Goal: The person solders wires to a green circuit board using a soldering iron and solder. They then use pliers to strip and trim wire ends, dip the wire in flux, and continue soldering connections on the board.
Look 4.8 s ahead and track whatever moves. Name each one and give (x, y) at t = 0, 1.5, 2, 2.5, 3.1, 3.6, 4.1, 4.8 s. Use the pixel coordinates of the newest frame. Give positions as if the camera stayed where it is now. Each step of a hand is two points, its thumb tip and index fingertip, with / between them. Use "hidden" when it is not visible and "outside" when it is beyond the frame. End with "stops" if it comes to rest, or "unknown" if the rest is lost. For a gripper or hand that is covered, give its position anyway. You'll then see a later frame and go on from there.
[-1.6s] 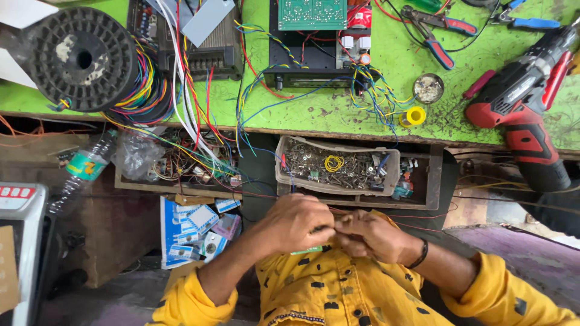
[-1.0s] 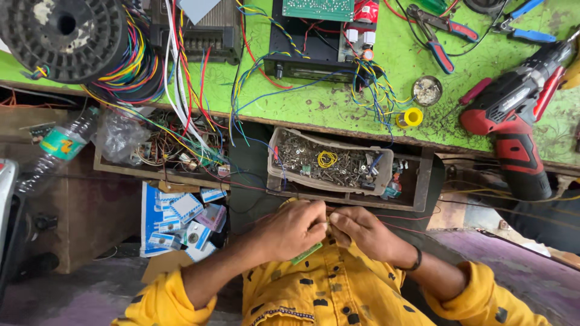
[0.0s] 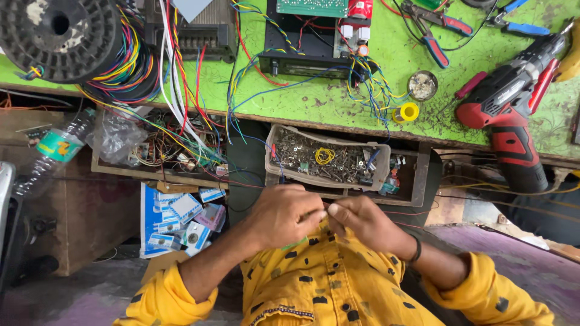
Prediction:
small green circuit board: (294, 244) (280, 249) (279, 253) (275, 249) (281, 243) (280, 239) (263, 222) (243, 201)
black open amplifier chassis with green board: (316, 29) (316, 29) (316, 29) (316, 29) (316, 29) (316, 29) (316, 29) (327, 9)
thin red and black wires: (326, 208) (316, 214) (316, 206) (317, 204) (316, 199) (309, 197) (276, 212) (199, 156)
left hand: (322, 217)/(315, 213) (313, 219)/(305, 217) (308, 218)/(304, 217) (310, 217)/(310, 215) (312, 205)/(314, 201) (301, 201)/(301, 194) (257, 202)/(267, 201) (195, 160)/(213, 166)
right hand: (328, 214)/(331, 215) (324, 226)/(328, 220) (330, 231)/(331, 215) (329, 223)/(329, 209) (341, 215)/(333, 197) (317, 218)/(318, 199) (289, 205)/(314, 229) (262, 70)/(295, 60)

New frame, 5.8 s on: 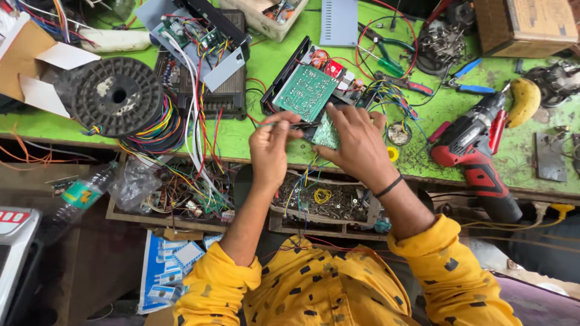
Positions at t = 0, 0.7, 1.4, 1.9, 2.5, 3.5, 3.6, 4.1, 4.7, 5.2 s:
small green circuit board: (326, 132) (323, 130) (323, 130) (339, 146) stops
black open amplifier chassis with green board: (314, 91) (313, 93) (319, 94) (324, 108) (326, 114) stops
red-handled wire stripper pliers: (403, 84) (403, 84) (403, 84) (403, 84) (402, 83) (477, 170) (402, 205) (364, 216) stops
thin red and black wires: (292, 126) (304, 126) (308, 145) (317, 161) (320, 161) (342, 173) (344, 175) (354, 183) (355, 189) (354, 191)
left hand: (287, 115)/(294, 110) (302, 128)/(306, 112) (309, 146)/(307, 145) (322, 162)/(317, 163) (320, 161)/(318, 161) (339, 176)/(339, 172) (344, 179)/(340, 170) (351, 185)/(348, 183) (353, 194)/(346, 193) (352, 194)/(348, 194)
right hand: (314, 151)/(327, 106) (344, 129)/(352, 111) (328, 150)/(348, 126) (355, 160)/(356, 148) (392, 82)/(399, 65) (464, 172)/(454, 160) (394, 213)/(389, 201) (353, 235)/(351, 209) (350, 241)/(346, 217) (348, 240)/(347, 222)

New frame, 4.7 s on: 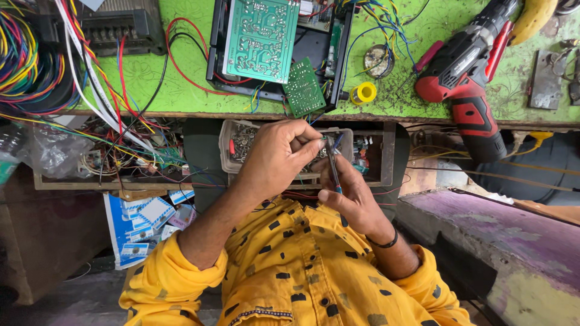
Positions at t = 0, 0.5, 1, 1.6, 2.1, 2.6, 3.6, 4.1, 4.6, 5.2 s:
right hand: (320, 196)/(315, 169) (318, 195)/(317, 174) (320, 194)/(317, 177) (321, 196)/(321, 187) (325, 193)/(320, 183) (320, 191)/(317, 176) (318, 190)/(326, 191) (320, 190)/(326, 184) (318, 189)/(326, 187) (317, 187)/(326, 189)

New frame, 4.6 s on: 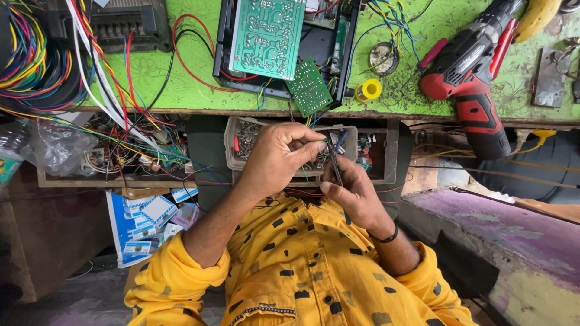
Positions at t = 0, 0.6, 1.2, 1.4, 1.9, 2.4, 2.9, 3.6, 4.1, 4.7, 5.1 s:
red-handled wire stripper pliers: (335, 167) (334, 166) (333, 168) (334, 167) (338, 167) (369, 130) (342, 134) (331, 146) (324, 147) (345, 147) (334, 143)
thin red and black wires: (326, 139) (326, 140) (326, 142) (326, 142) (328, 145) (330, 127) (313, 118) (314, 131) (312, 128) (315, 123) (316, 125)
left hand: (322, 145)/(323, 142) (322, 146)/(323, 141) (321, 147)/(319, 142) (324, 147)/(321, 142) (324, 151)/(321, 145) (323, 132)/(317, 128) (309, 120)/(310, 115) (314, 134)/(314, 133) (312, 132)/(308, 136) (311, 126)/(313, 102) (312, 128)/(315, 123)
right hand: (322, 186)/(330, 184) (321, 184)/(329, 186) (324, 185)/(330, 187) (324, 185)/(328, 181) (324, 186)/(327, 174) (345, 136)/(347, 124) (335, 142)/(345, 119) (329, 160)/(340, 147) (317, 164)/(320, 161) (339, 158)/(348, 138) (330, 156)/(338, 131)

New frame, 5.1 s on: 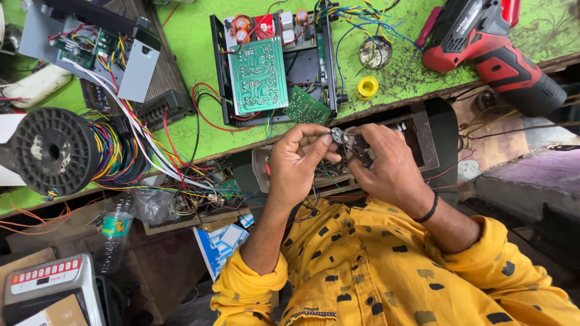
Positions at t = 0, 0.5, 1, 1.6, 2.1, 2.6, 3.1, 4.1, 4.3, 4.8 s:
red-handled wire stripper pliers: (353, 146) (347, 148) (344, 150) (344, 150) (369, 133) (341, 148) (342, 149) (355, 153) (431, 26) (390, 1)
thin red and black wires: (330, 134) (329, 137) (327, 138) (327, 139) (317, 128) (324, 138) (325, 139) (323, 132) (323, 137) (314, 133)
left hand: (326, 138)/(329, 132) (327, 141)/(329, 135) (327, 143)/(328, 138) (328, 143)/(329, 142) (313, 131)/(316, 128) (322, 143)/(327, 136) (324, 143)/(328, 139) (322, 135)/(325, 132) (315, 142)/(311, 122) (307, 144)/(306, 137)
right hand: (352, 159)/(352, 133) (351, 161)/(362, 153) (348, 161)/(358, 152) (351, 162)/(358, 154) (358, 146)/(352, 131) (347, 159)/(343, 133) (350, 162)/(357, 151) (371, 154)/(373, 132) (445, 41)/(466, 10) (430, 15)/outside

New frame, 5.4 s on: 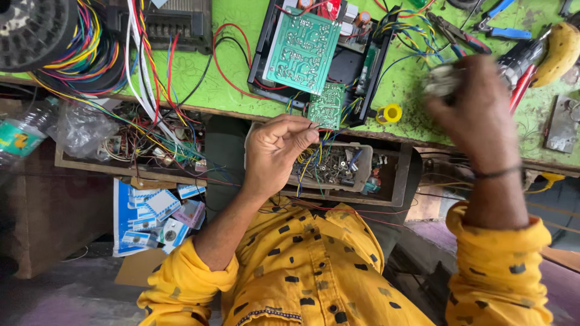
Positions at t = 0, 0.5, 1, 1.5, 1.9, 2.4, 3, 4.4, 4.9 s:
small round flux tin: (441, 83) (459, 86) (468, 80) (343, 150) (338, 150) (350, 140) (338, 147) (345, 139) (340, 132)
thin red and black wires: (315, 128) (318, 123) (317, 127) (322, 136) (319, 136) (319, 133) (321, 132) (323, 138) (326, 140)
left hand: (313, 136)/(315, 129) (311, 130)/(314, 124) (312, 134)/(313, 126) (316, 143)/(314, 142) (316, 140)/(313, 141) (315, 137)/(314, 138) (316, 138)/(314, 139) (319, 140)/(320, 146) (323, 142)/(319, 155)
right hand: (431, 94)/(457, 73) (475, 102)/(479, 98) (451, 91)/(495, 59) (329, 170)/(353, 130) (323, 169)/(351, 130) (334, 160)/(365, 120) (324, 169)/(351, 128) (336, 159)/(355, 121) (338, 149)/(345, 115)

